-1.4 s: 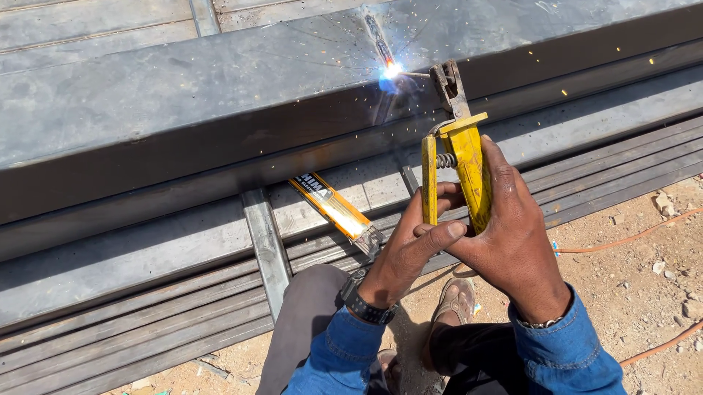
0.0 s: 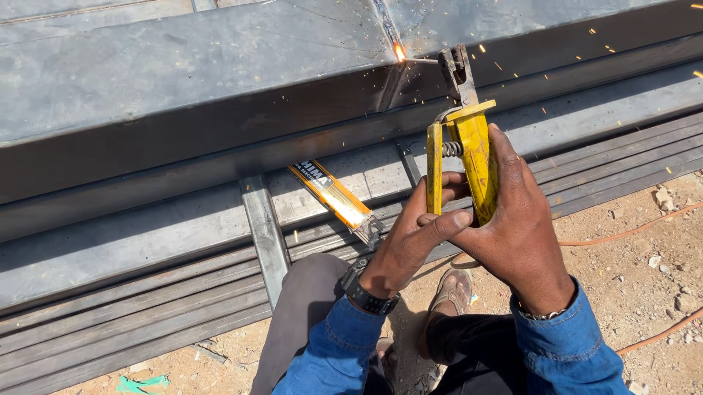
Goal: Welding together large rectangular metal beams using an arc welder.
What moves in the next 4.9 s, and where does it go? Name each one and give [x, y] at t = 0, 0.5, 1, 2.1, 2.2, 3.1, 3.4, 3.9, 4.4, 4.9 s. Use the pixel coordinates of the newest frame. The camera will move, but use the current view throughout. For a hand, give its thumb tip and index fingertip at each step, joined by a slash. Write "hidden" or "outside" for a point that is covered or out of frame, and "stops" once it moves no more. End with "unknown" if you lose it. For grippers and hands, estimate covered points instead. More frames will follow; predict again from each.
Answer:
yellow electrode holder: [471, 136] [582, 300] [639, 385] hidden hidden hidden hidden hidden hidden hidden
L-shaped metal chipping hammer: [412, 170] [412, 170] [412, 170] [462, 132] [454, 127] outside outside outside outside [381, 14]
left hand: [456, 216]/[457, 177] [490, 247]/[499, 205] [451, 280]/[443, 284] [413, 289]/[396, 292] [414, 286]/[391, 287] [416, 268]/[399, 264] [417, 268]/[399, 269] [419, 268]/[403, 269] [421, 267]/[404, 263] [422, 265]/[409, 260]
right hand: [430, 215]/[496, 126] [623, 225]/[667, 194] [629, 364]/[639, 350] [424, 207]/[432, 199] [430, 210]/[434, 221] [435, 96]/[440, 114] [420, 87]/[427, 108] [423, 101]/[432, 122] [434, 108]/[439, 127] [429, 119]/[439, 129]

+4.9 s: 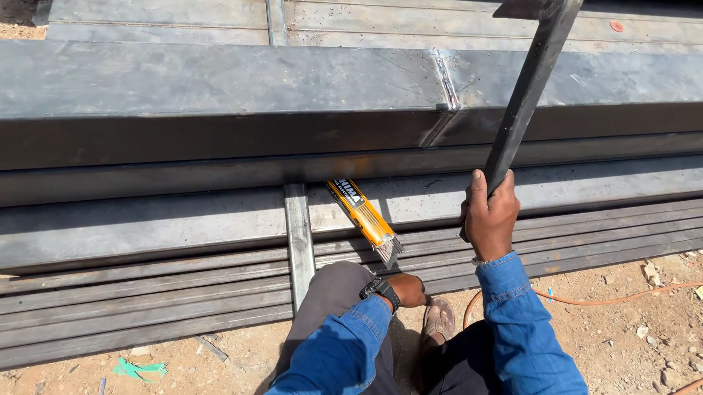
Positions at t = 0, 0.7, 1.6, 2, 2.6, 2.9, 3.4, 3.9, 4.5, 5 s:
L-shaped metal chipping hammer: [525, 97] [525, 100] [497, 129] [460, 142] [488, 125] [438, 160] [445, 159] [454, 158] [498, 156] [537, 170]
left hand: [429, 301]/[416, 295] [432, 300]/[418, 294] [437, 301]/[425, 295] [440, 294]/[424, 292] [448, 288]/[436, 292] [443, 270]/[432, 277] [439, 283]/[427, 285] [440, 284]/[428, 284] [440, 285]/[427, 287] [439, 292]/[422, 293]
right hand: [476, 168]/[481, 177] [486, 166]/[488, 184] [476, 185]/[479, 201] [458, 199]/[461, 215] [480, 190]/[477, 206] [449, 198]/[451, 216] [441, 201]/[446, 215] [448, 200]/[454, 213] [463, 208]/[465, 222] [472, 211]/[472, 217]

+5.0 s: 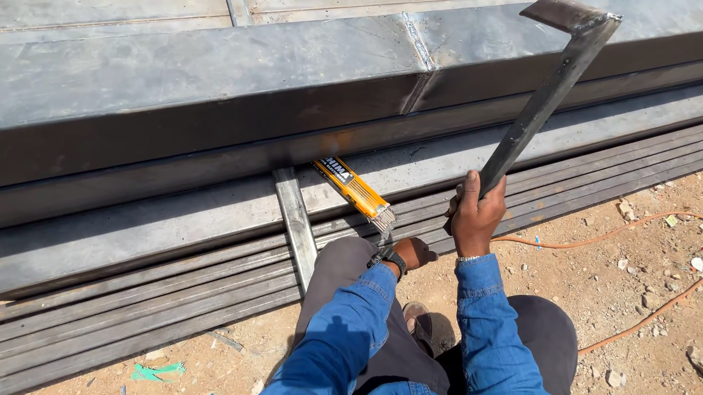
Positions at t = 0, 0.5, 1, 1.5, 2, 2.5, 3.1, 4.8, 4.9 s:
L-shaped metal chipping hammer: [536, 110] [445, 119] [476, 111] [472, 120] [473, 129] [485, 149] [482, 138] hidden [456, 254]
left hand: [438, 257]/[422, 261] [434, 258]/[423, 260] [435, 263]/[422, 266] [438, 263]/[425, 265] [438, 264]/[420, 266] [441, 274]/[423, 276] [441, 272]/[421, 280] unknown
right hand: [468, 168]/[468, 176] [436, 166]/[444, 169] [438, 168]/[441, 180] [451, 172]/[454, 184] [454, 174]/[461, 185] [493, 170]/[469, 177] [498, 155]/[478, 169] unknown

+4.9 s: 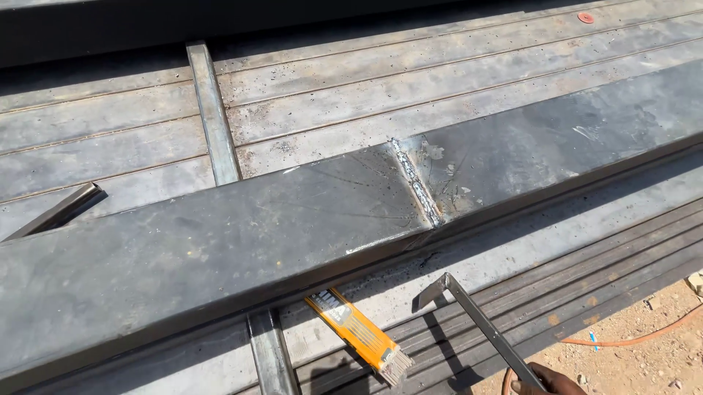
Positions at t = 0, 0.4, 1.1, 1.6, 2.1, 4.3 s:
L-shaped metal chipping hammer: [489, 331] [473, 279] [455, 261] stops
left hand: [462, 383]/[437, 388] outside outside outside outside [422, 295]/[416, 291]
right hand: [517, 377]/[520, 369] [477, 318]/[475, 311] outside/[563, 387] outside outside unknown

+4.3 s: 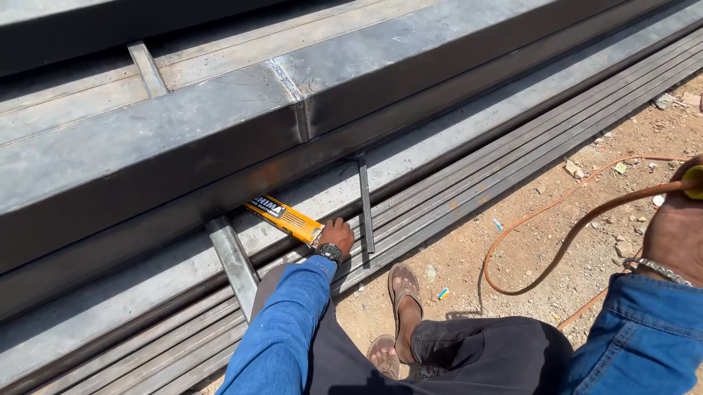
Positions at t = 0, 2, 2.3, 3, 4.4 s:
yellow electrode holder: hidden [593, 162] [569, 165] [548, 152] [311, 114]
long welding electrode rod: hidden hidden [306, 249] [356, 235] [340, 200]

